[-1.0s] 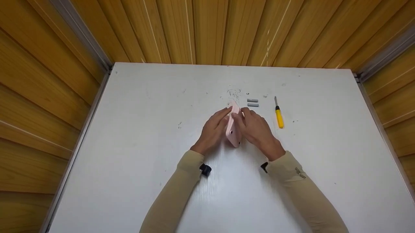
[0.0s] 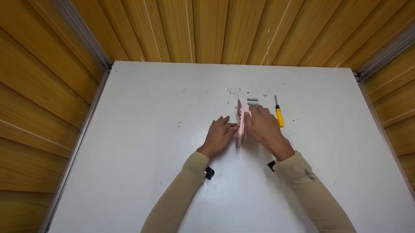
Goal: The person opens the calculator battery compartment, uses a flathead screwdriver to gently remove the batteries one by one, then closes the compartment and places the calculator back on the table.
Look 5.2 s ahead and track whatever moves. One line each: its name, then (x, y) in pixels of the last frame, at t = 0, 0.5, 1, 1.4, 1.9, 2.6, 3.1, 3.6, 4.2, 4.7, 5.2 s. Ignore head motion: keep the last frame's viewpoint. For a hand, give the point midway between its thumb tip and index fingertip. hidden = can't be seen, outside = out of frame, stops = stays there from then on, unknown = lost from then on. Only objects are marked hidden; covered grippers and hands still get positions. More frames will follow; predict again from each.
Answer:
pink calculator: (241, 122) (244, 122) (247, 124) (249, 125) (249, 125) (243, 125) (241, 127) (240, 128) (239, 128) (238, 127) (233, 120)
left hand: (240, 129) (242, 130) (244, 130) (243, 130) (242, 128) (234, 126) (230, 124) (228, 124) (227, 124) (226, 124) (221, 118)
right hand: (251, 112) (254, 112) (260, 114) (265, 116) (268, 117) (262, 120) (261, 123) (260, 124) (258, 125) (257, 125) (253, 119)

